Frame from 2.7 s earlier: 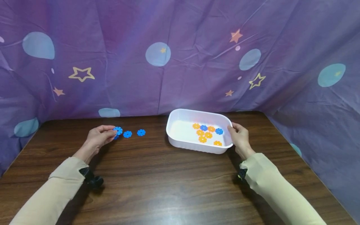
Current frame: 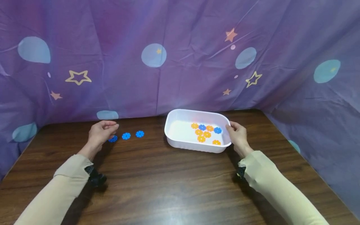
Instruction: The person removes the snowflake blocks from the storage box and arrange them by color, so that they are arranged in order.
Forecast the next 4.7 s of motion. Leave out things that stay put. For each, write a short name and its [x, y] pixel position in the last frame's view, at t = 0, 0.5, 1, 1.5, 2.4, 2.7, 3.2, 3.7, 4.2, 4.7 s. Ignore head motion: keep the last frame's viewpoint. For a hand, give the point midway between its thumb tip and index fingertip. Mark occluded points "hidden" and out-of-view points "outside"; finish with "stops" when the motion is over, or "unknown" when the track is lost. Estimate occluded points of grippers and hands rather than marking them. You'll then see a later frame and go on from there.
left hand: [124, 124] [172, 118] [199, 119] [207, 122] [207, 123] [207, 125] stops

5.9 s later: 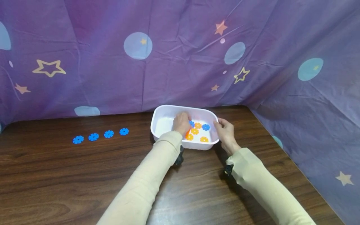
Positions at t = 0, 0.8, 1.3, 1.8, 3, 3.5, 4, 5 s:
blue snowflake block: [191, 124] [192, 122] [194, 117] [185, 115] [123, 122] [93, 129] [70, 134] [61, 141]
left hand: [195, 123] [197, 121] [198, 116] [189, 113] [129, 121] [102, 127] [80, 131] [70, 138]

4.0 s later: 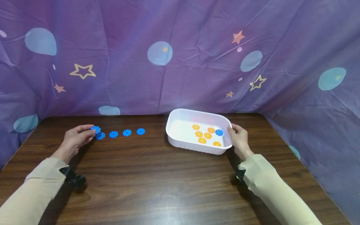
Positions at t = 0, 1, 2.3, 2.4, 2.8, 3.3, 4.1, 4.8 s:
blue snowflake block: [96, 130] [86, 136] stops
left hand: [103, 128] [94, 134] [96, 129] [103, 126] [141, 118] [184, 118] [211, 124] [219, 126]

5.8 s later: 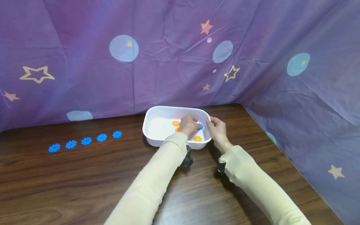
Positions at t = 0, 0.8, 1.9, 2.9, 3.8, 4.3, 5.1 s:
blue snowflake block: [200, 126] [200, 126] [200, 126] [196, 120] [168, 113] [145, 116] [113, 130]
left hand: [204, 123] [203, 125] [204, 125] [200, 118] [173, 111] [149, 115] [119, 127]

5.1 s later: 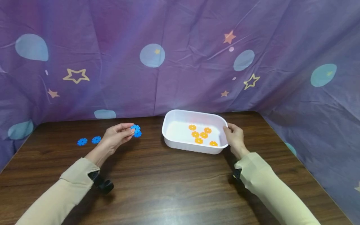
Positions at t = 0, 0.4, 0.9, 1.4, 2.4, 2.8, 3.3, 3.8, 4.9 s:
blue snowflake block: [135, 129] [123, 132] [100, 135] [77, 138] [66, 144] [67, 143] [67, 145] hidden [68, 145]
left hand: [140, 127] [129, 130] [107, 133] [86, 136] [77, 142] [72, 143] [72, 143] [92, 131] [190, 126]

